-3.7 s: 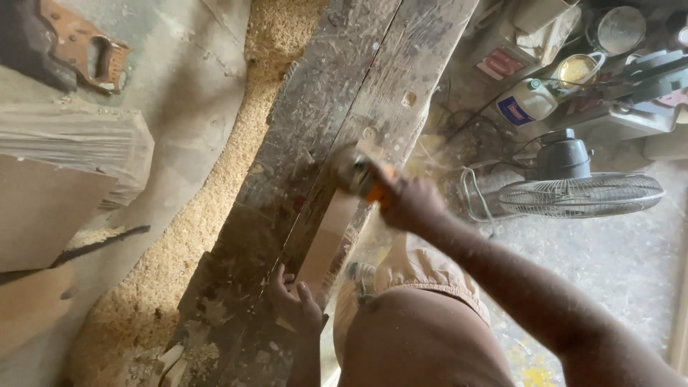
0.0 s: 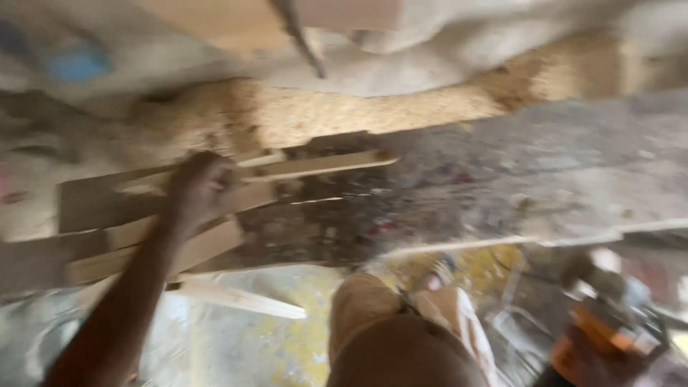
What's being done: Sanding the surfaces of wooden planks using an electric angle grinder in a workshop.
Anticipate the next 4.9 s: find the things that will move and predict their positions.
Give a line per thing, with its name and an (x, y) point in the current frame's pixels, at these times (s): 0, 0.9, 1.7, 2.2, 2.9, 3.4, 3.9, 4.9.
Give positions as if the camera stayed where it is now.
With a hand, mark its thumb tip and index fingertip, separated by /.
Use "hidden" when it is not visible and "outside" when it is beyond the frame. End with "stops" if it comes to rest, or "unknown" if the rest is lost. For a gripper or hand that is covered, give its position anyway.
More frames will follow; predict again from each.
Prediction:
orange and black angle grinder: hidden (517, 255) (549, 249) (519, 245) outside (585, 292) (518, 249) (623, 249)
short pale wooden plank: (282, 170) (509, 216) (500, 214) (502, 212) (493, 190) (485, 210) (483, 213) (488, 209)
left hand: (239, 180)/(237, 170) (434, 228)/(433, 217) (441, 226)/(432, 218) (437, 225)/(430, 218) (428, 209)/(429, 197) (422, 226)/(416, 216) stops

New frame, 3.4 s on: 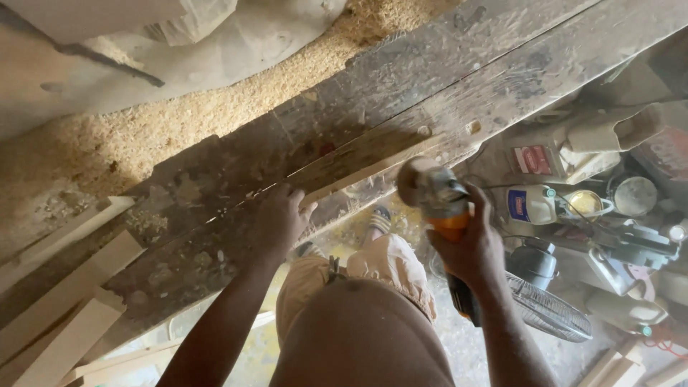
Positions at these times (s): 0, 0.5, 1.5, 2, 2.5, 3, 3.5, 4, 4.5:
orange and black angle grinder: (449, 224) (392, 202) (472, 170) (409, 187) (491, 189) (365, 213) (385, 190) (413, 176) (436, 154)
short pale wooden plank: (363, 170) (362, 175) (364, 169) (360, 172) (355, 163) (354, 169) stops
left hand: (312, 209)/(302, 202) (315, 207)/(305, 200) (314, 208)/(304, 202) (315, 204)/(303, 202) (295, 201)/(297, 192) (312, 210)/(298, 183) (312, 212)/(299, 185) (309, 215)/(294, 183) (305, 217)/(293, 183)
right hand: (426, 235)/(463, 187) (390, 220)/(397, 175) (459, 187)/(484, 138) (405, 206)/(416, 158) (469, 187)/(516, 147) (367, 230)/(373, 191) (379, 209)/(389, 171) (402, 192)/(422, 166) (421, 178)/(444, 131)

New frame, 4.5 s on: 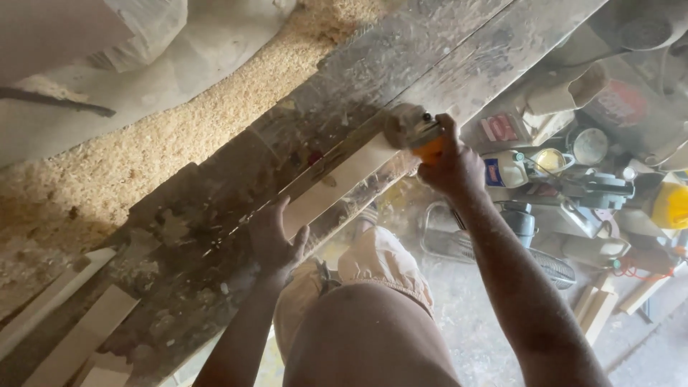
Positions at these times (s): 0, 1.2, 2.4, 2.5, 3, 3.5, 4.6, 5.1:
orange and black angle grinder: (428, 145) (426, 146) (510, 172) (534, 196) (574, 265) (410, 210) (426, 145) (415, 157)
left hand: (308, 230)/(287, 198) (304, 232)/(281, 196) (295, 188)/(295, 172) (309, 162)/(340, 154) (322, 147)/(354, 143) (317, 213)/(298, 185) (293, 209)/(281, 187) (294, 207)/(282, 185)
right hand: (417, 171)/(432, 120) (422, 168)/(434, 119) (500, 177)/(530, 136) (518, 197)/(560, 162) (552, 257)/(616, 234) (401, 229)/(417, 181) (421, 168)/(431, 117) (411, 180)/(418, 132)

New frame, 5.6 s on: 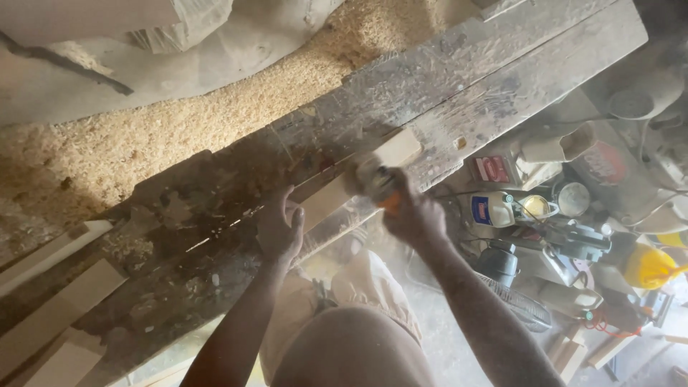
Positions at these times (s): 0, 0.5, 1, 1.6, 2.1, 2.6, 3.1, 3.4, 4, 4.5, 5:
orange and black angle grinder: (388, 198) (432, 160) (362, 193) (359, 213) (485, 191) (404, 246) (434, 197) (422, 197) (454, 180) (381, 226) (484, 165)
short pale wooden plank: (347, 185) (350, 183) (343, 184) (348, 184) (348, 176) (359, 187) (363, 191) (357, 190) (369, 186) (363, 184) (354, 188)
left hand: (300, 210)/(291, 188) (299, 213)/(290, 188) (281, 210)/(271, 187) (288, 212)/(271, 186) (308, 229)/(286, 204) (310, 234)/(302, 229) (313, 236)/(306, 233) (312, 233)/(307, 230) (311, 234)/(302, 236) (309, 233)/(300, 233) (315, 232)/(296, 235)
right hand: (387, 209)/(394, 167) (421, 179)/(440, 135) (368, 214)/(365, 174) (369, 231)/(365, 195) (464, 194)/(505, 159) (394, 263)/(405, 215) (427, 212)/(434, 169) (415, 212)/(423, 170) (446, 198)/(456, 153) (382, 246)/(380, 203) (472, 183)/(496, 141)

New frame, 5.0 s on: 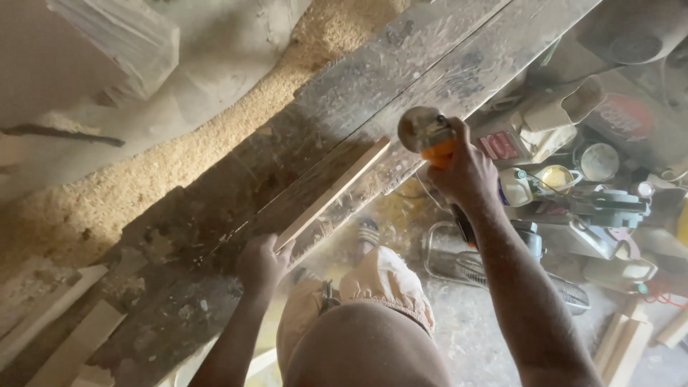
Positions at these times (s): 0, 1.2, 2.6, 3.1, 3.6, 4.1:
orange and black angle grinder: (439, 153) (360, 190) (388, 186) (483, 224) (514, 268) (373, 239)
short pale wooden plank: (328, 196) (315, 192) (320, 194) (303, 210) (289, 194) (317, 198)
left hand: (295, 245)/(276, 250) (283, 242)/(274, 239) (288, 245)/(271, 245) (283, 190)/(301, 180) (275, 185)/(277, 191) (289, 231)/(276, 227)
right hand: (430, 173)/(446, 126) (357, 205)/(350, 162) (387, 202)/(384, 158) (459, 220)/(499, 180) (494, 264)/(544, 227) (363, 258)/(370, 207)

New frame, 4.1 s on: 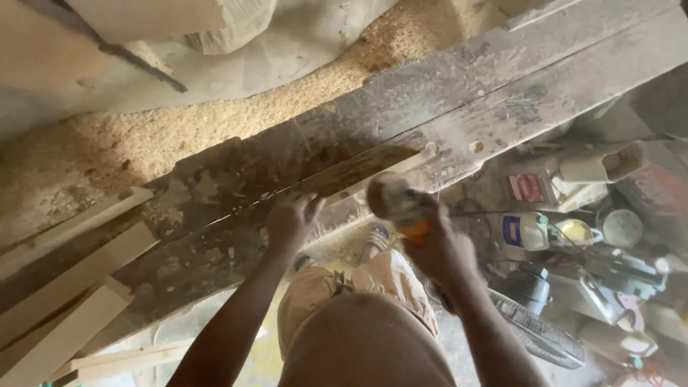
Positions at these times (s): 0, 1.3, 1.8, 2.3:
orange and black angle grinder: (414, 226) (504, 237) (481, 231) (477, 234)
short pale wooden plank: (360, 181) (353, 164) (339, 166) (358, 187)
left hand: (328, 204)/(315, 199) (318, 207)/(315, 182) (306, 203)/(301, 195) (319, 221)/(311, 204)
right hand: (400, 241)/(418, 195) (482, 226)/(527, 197) (466, 238)/(506, 207) (453, 242)/(492, 206)

